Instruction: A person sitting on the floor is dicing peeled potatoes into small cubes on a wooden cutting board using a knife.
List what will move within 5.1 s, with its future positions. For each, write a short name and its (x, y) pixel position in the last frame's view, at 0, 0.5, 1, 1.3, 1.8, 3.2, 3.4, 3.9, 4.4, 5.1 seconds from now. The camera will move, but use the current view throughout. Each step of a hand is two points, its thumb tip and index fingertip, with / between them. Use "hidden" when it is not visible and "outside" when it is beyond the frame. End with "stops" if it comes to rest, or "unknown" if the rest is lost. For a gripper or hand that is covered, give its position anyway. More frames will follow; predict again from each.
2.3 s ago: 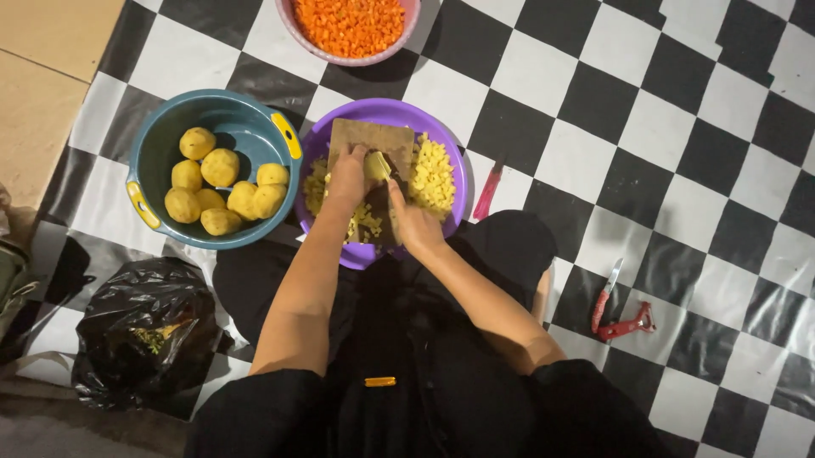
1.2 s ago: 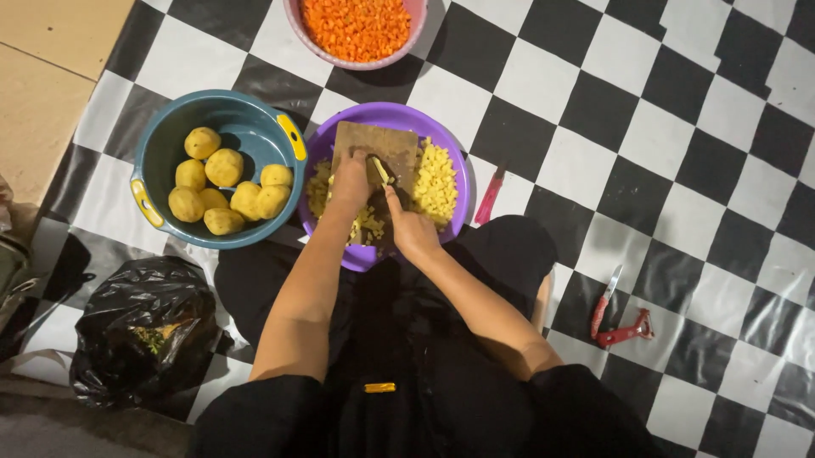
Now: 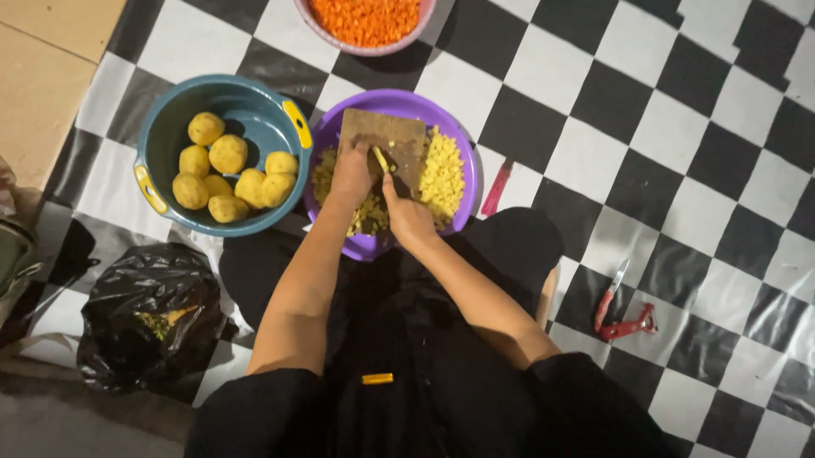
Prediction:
kitchen knife with steel blade: (385, 172) (391, 173) (382, 175) (381, 175) (382, 175) (389, 193) (410, 196) (426, 220) (442, 209) (425, 150)
bunch of cut potato pieces: (376, 160) (380, 159) (386, 160) (383, 159) (386, 158) (384, 154) (382, 160) (382, 160) (400, 155) (393, 158)
left hand: (376, 175)/(367, 146) (374, 176)/(363, 147) (372, 176)/(361, 152) (369, 175)/(358, 154) (366, 175)/(358, 155) (364, 171)/(356, 162) (358, 168)/(353, 159) (376, 189)/(339, 163) (424, 174)/(412, 149) (366, 179)/(356, 163)
right hand: (402, 212)/(389, 175) (403, 214)/(397, 174) (402, 215)/(388, 180) (403, 210)/(383, 179) (404, 216)/(389, 180) (412, 235)/(398, 211) (422, 233)/(412, 205) (424, 238)/(425, 207) (439, 230)/(450, 203) (439, 187)/(428, 154)

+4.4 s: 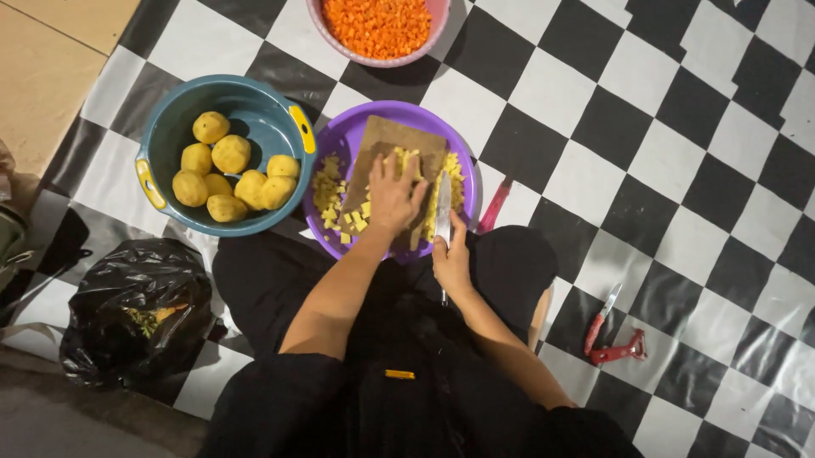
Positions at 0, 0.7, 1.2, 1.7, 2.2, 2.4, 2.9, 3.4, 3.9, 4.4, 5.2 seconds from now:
kitchen knife with steel blade: (443, 219) (430, 162) (402, 196) (415, 167) (376, 217) (410, 183) (378, 221) (390, 213) (408, 210) (385, 220) (409, 169)
bunch of cut potato pieces: (404, 165) (397, 168) (387, 197) (376, 188) (367, 213) (366, 232) (366, 232) (366, 232) (366, 232) (366, 232) hidden
left hand: (427, 184)/(416, 160) (369, 187)/(360, 171) (372, 165)/(366, 158) (357, 172)/(356, 157) (344, 215)/(345, 189) (339, 212)/(345, 194) (337, 219)/(344, 196) (347, 215)/(355, 195) (340, 211)/(342, 189) (334, 221)/(332, 179) (348, 207)/(344, 183)
right hand: (440, 239)/(451, 213) (441, 197)/(432, 165) (426, 231)/(407, 202) (437, 205)/(421, 173) (408, 242)/(382, 218) (435, 222)/(418, 191) (405, 251)/(384, 225) (405, 234)/(380, 209) (425, 240)/(426, 227) (402, 246)/(402, 235) (415, 206)/(418, 193)

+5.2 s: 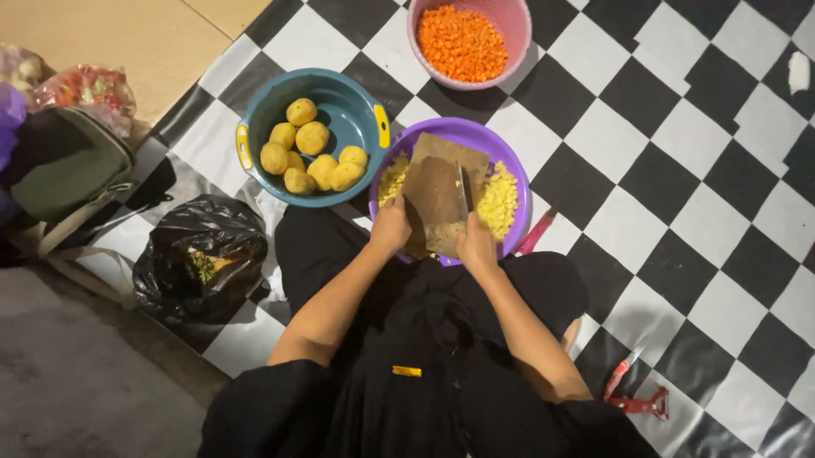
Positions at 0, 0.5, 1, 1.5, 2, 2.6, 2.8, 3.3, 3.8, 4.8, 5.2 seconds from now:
kitchen knife with steel blade: (465, 197) (465, 215) (503, 206) (477, 238) (453, 226) stops
peeled potato: (345, 177) (348, 175) (344, 165) (424, 209) (434, 210) (439, 209) (441, 210) (444, 210) (446, 209) (439, 208) (446, 206)
left hand: (400, 222)/(400, 199) (340, 187)/(355, 166) (348, 180)/(333, 147) (430, 222)/(418, 192) (434, 235)/(426, 196) (433, 227)/(427, 201) (433, 234)/(428, 201) (433, 234)/(428, 199) (434, 232)/(426, 195) (429, 205)/(423, 195) (436, 206)/(432, 193)
right hand: (464, 233)/(469, 221) (460, 239)/(467, 236) (488, 235)/(500, 227) (467, 251)/(478, 242) (454, 249)/(460, 253) (453, 259)/(453, 253) (456, 261)/(455, 256) (455, 262)/(453, 259) (449, 253)/(447, 251) (458, 261)/(458, 256) (458, 258)/(454, 257)

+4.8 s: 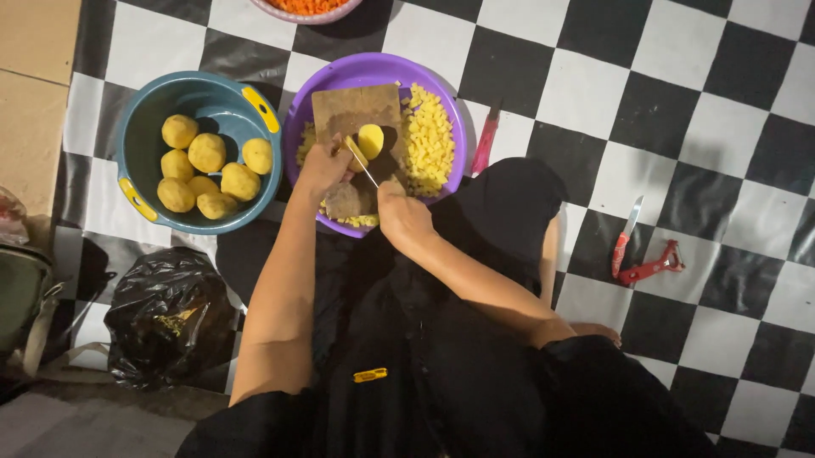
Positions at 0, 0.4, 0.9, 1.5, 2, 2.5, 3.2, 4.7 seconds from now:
peeled potato: (349, 155) (351, 152) (357, 155) (348, 155) (347, 155) (353, 152) (337, 165) (340, 173)
left hand: (345, 154)/(339, 143) (351, 152)/(345, 138) (345, 150)/(339, 145) (339, 155)/(335, 142) (343, 156)/(337, 141) (349, 154)/(346, 145) (339, 171)/(332, 164) (338, 169)/(333, 163)
right hand: (391, 203)/(391, 197) (390, 200)/(388, 199) (391, 193)/(392, 190) (390, 202)/(388, 194) (389, 207)/(386, 206) (384, 193)/(385, 191) (392, 190)/(396, 190) (385, 215)/(385, 214)

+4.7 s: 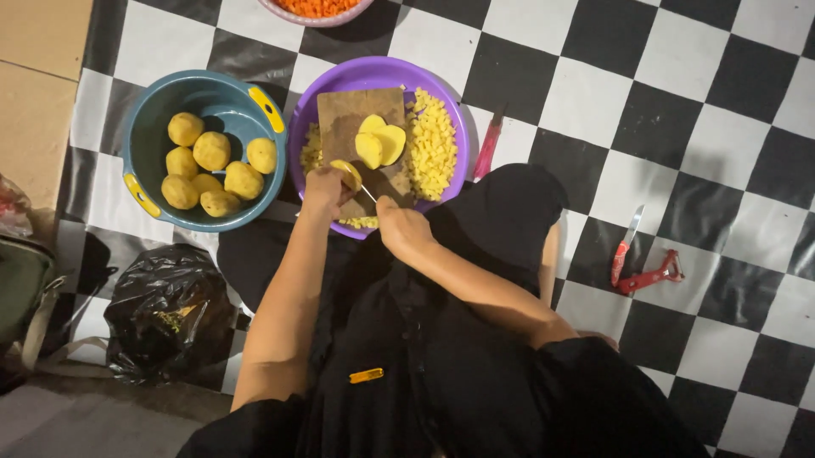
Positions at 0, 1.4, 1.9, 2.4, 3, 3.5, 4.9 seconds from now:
kitchen knife with steel blade: (369, 193) (373, 191) (384, 203) (374, 188) (385, 169) (386, 164) (378, 180)
peeled potato: (345, 176) (353, 170) (360, 149) (322, 162) (345, 159) (350, 164) (352, 165)
left hand: (343, 172)/(338, 166) (346, 160)/(343, 161) (368, 155)/(353, 162) (325, 160)/(312, 159) (359, 181)/(327, 132) (359, 177)/(335, 142) (337, 166)/(337, 145)
right hand: (388, 218)/(388, 217) (387, 206)/(388, 205) (393, 217)/(398, 223) (392, 221)/(396, 211) (401, 197)/(404, 192) (389, 183)/(401, 194) (397, 205)/(401, 202)

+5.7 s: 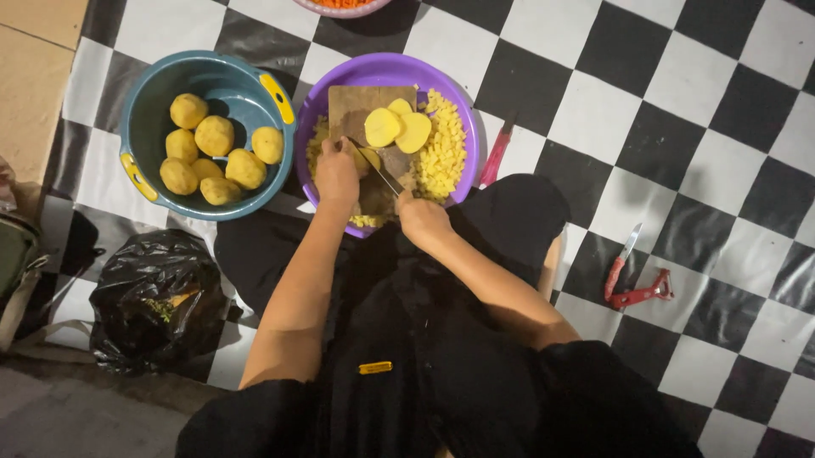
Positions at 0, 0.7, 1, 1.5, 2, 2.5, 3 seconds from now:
kitchen knife with steel blade: (387, 182) (373, 176) (383, 188) (374, 182) (370, 175) (381, 189) (368, 183)
left hand: (350, 165)/(344, 137) (342, 164)/(340, 147) (339, 165)/(338, 147) (343, 175)/(340, 154) (347, 168)/(337, 158) (346, 171)/(338, 163) (347, 172)/(342, 169)
right hand: (408, 209)/(409, 206) (388, 196)/(388, 193) (404, 212)/(405, 210) (393, 205)/(393, 204) (387, 198)/(388, 195) (400, 215)/(405, 216) (383, 208)/(387, 207)

